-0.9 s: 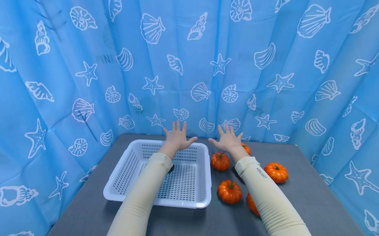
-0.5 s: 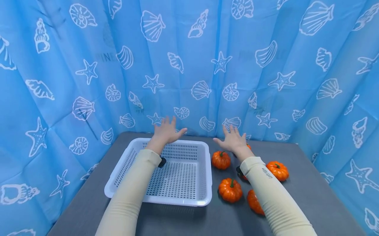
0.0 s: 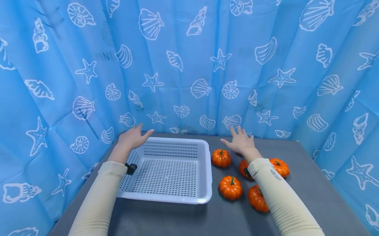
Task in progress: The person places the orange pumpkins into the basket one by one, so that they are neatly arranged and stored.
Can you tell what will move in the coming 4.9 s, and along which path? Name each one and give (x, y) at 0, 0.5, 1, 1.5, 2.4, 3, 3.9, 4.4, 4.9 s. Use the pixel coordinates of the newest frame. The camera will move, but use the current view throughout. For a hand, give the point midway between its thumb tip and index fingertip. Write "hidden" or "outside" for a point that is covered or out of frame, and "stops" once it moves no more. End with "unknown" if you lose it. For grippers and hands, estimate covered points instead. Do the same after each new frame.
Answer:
left hand: (150, 126) (121, 142) (125, 154) (131, 154) stops
right hand: (231, 133) (237, 136) (241, 136) (243, 137) (265, 147) (277, 160) (280, 181) (275, 185) (270, 189)

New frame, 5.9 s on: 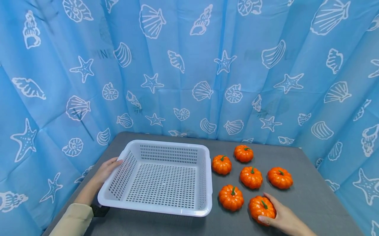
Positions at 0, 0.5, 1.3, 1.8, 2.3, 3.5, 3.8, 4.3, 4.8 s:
orange pumpkin: (262, 210) (262, 210) (263, 207) (263, 206) (266, 198) (258, 180) (254, 175) (246, 167) (237, 161)
right hand: (265, 204) (265, 207) (265, 205) (266, 204) (267, 195) (258, 176) (256, 171) (246, 163) (238, 159)

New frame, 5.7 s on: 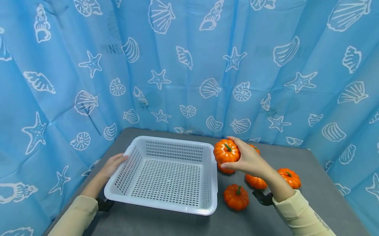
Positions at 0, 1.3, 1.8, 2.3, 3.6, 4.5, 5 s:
orange pumpkin: (227, 152) (195, 145) (187, 144) (179, 143) (159, 148) (150, 153) (148, 158)
right hand: (227, 151) (196, 144) (187, 144) (180, 143) (160, 149) (150, 155) (149, 160)

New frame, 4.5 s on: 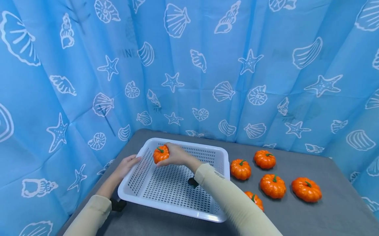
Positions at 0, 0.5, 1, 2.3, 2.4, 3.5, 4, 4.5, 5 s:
orange pumpkin: (162, 155) (160, 160) (159, 164) stops
right hand: (162, 157) (161, 162) (160, 164) (160, 166) (160, 166) (166, 164) (171, 158) (177, 148) (189, 137)

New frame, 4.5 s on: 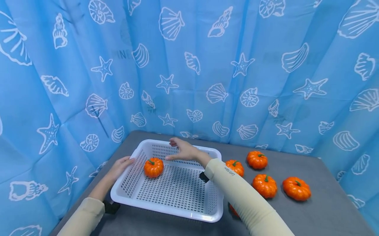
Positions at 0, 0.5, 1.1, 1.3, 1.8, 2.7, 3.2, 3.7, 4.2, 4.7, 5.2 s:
right hand: (171, 148) (183, 138) (201, 131) (209, 131) (229, 133) (264, 143) (277, 149) (287, 158) (294, 165) (300, 172) (304, 179)

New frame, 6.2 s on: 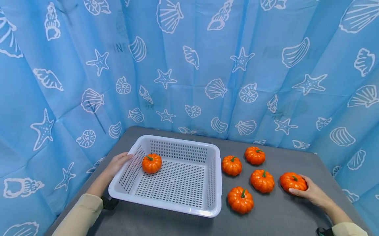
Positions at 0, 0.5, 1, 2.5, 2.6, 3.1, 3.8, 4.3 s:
orange pumpkin: (293, 184) (293, 183) (294, 183) (272, 156) (269, 155) (254, 145) (236, 137) (230, 135)
right hand: (299, 180) (299, 180) (300, 179) (274, 155) (272, 153) (258, 144) (239, 135) (231, 135)

